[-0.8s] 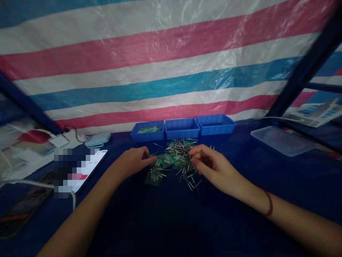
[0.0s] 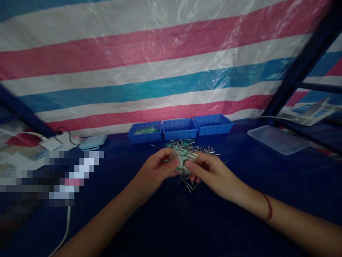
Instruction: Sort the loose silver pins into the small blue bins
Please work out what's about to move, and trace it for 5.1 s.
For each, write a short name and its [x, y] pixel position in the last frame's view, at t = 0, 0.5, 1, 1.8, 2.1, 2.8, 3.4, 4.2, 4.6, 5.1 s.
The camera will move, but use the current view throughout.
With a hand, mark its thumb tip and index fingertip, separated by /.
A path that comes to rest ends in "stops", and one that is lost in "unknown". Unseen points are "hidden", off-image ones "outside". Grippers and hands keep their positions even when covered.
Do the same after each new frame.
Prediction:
small green plastic bag: [182, 159] [182, 161] [186, 163] [151, 127] hidden hidden hidden hidden hidden hidden
small green plastic bag: hidden hidden hidden [163, 163] [163, 163] [161, 161] [181, 165] [182, 166] [170, 143] [150, 129]
left hand: [181, 159]/[182, 157] [186, 164]/[185, 165] [186, 161]/[185, 162] [153, 122]/[150, 119] [158, 136]/[157, 137] [162, 156]/[155, 158] [184, 164]/[184, 171] [183, 160]/[182, 168] [166, 138]/[166, 145] [148, 128]/[148, 122]
right hand: [185, 164]/[186, 170] [183, 171]/[189, 175] [195, 160]/[188, 152] [192, 156]/[189, 152] [192, 160]/[190, 152] [189, 164]/[187, 156] [184, 168]/[188, 171] [188, 163]/[186, 165] [189, 159]/[186, 166] [191, 157]/[187, 159]

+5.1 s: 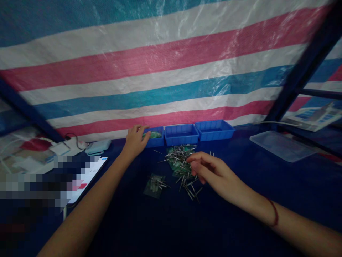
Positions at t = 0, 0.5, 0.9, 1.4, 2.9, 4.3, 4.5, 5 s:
small green plastic bag: [154, 186] [154, 186] [154, 186] [154, 186] [154, 186] hidden [159, 174] [163, 159]
small green plastic bag: [175, 163] [175, 166] [172, 156] [184, 165] [153, 131] [150, 137] hidden hidden
left hand: [150, 134]/[150, 129] [174, 164]/[169, 171] [166, 154]/[166, 160] [188, 163]/[187, 161] [155, 129]/[149, 126] [167, 171]/[169, 157] [168, 178]/[157, 174] [161, 164]/[160, 158]
right hand: [191, 164]/[188, 166] [191, 170]/[186, 168] [189, 169]/[186, 166] [190, 167]/[193, 163] [195, 157]/[193, 152] [190, 170]/[187, 169] stops

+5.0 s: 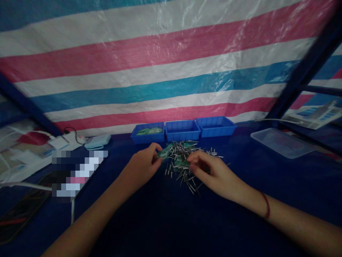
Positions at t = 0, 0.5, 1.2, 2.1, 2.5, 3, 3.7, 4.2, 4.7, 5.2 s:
small green plastic bag: [165, 153] [185, 159] [186, 163] [156, 130] [147, 131] hidden hidden hidden hidden hidden
small green plastic bag: [181, 164] [181, 164] [181, 164] [181, 164] [181, 164] [181, 165] [183, 154] [186, 158] [184, 156] [191, 146]
left hand: [162, 158]/[162, 152] [188, 168]/[186, 162] [179, 154]/[189, 164] [158, 131]/[154, 125] [146, 130]/[142, 125] [182, 161]/[174, 167] [177, 149]/[175, 152] [188, 157]/[190, 157] [187, 155]/[187, 155] [177, 160]/[179, 140]
right hand: [191, 167]/[188, 165] [190, 163]/[194, 169] [198, 164]/[192, 165] [190, 162]/[187, 160] [191, 164]/[188, 161] [196, 156]/[195, 153] [189, 161]/[188, 154] [190, 164]/[190, 160] [199, 156]/[194, 153] [197, 146]/[201, 138]

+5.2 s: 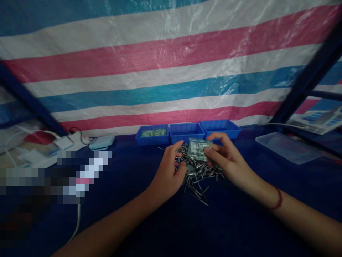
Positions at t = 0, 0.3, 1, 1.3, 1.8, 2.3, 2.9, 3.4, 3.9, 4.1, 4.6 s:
small green plastic bag: [199, 149] [168, 124] [153, 135] hidden hidden hidden hidden hidden hidden hidden hidden
small green plastic bag: hidden hidden [183, 171] [183, 171] [182, 170] [182, 170] [190, 163] [195, 156] [193, 164] [189, 160] [161, 126]
pile of loose silver pins: [197, 170] [197, 170] [197, 170] [189, 167] [196, 162] [197, 160] [202, 166] stops
left hand: [183, 163]/[185, 143] [183, 164]/[185, 159] [175, 162]/[183, 159] [176, 160]/[178, 160] [184, 166]/[183, 167] [185, 178]/[185, 169] [184, 159]/[184, 161] [194, 162]/[194, 164] [194, 160]/[195, 161] [190, 159]/[191, 161] [161, 123]/[163, 127]
right hand: [205, 149]/[208, 141] [171, 124]/[170, 118] [165, 133]/[162, 133] [190, 186]/[185, 175] [193, 182]/[187, 180] [191, 182]/[187, 178] [194, 170]/[192, 162] [197, 166]/[195, 161] [207, 162]/[197, 160] [198, 165]/[197, 159] [205, 153]/[205, 146]

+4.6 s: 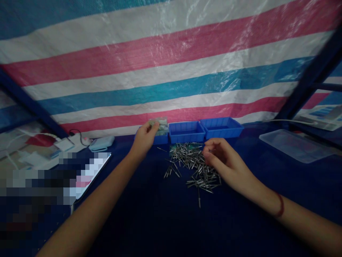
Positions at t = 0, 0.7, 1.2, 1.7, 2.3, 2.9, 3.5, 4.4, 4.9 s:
small green plastic bag: [175, 151] [175, 151] [176, 149] [188, 148] [202, 156] [198, 167] [197, 163] [152, 131] hidden
left hand: [158, 123]/[161, 127] [171, 142]/[169, 147] [177, 150]/[173, 149] [184, 150]/[184, 147] [204, 165]/[203, 165] [191, 145]/[201, 165] [201, 160]/[194, 165] [149, 129]/[147, 128] [187, 163]/[187, 150]
right hand: [205, 153]/[204, 147] [209, 150]/[207, 148] [207, 153]/[204, 150] [204, 152]/[204, 162] [205, 158]/[204, 161] [212, 164]/[201, 162] [200, 162]/[206, 169] [208, 152]/[205, 150] [198, 143]/[203, 150]

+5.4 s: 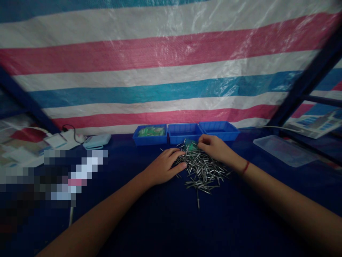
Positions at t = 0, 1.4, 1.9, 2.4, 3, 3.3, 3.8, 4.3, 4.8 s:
small green plastic bag: [191, 147] [194, 155] [188, 153] [169, 129] [154, 131] stops
left hand: [185, 165]/[188, 154] [177, 145]/[188, 148] [187, 154]/[188, 157] [169, 132]/[168, 135] [183, 171]/[179, 148] [189, 174]/[190, 156] [187, 177]/[185, 151] [187, 176]/[191, 160] [187, 176]/[191, 160]
right hand: [199, 145]/[200, 147] [203, 156]/[197, 158] [199, 155]/[195, 148] [210, 144]/[207, 136] [204, 181]/[198, 151] [197, 150]/[192, 153] [196, 151]/[190, 153] [200, 152]/[191, 153] [199, 151]/[195, 155]

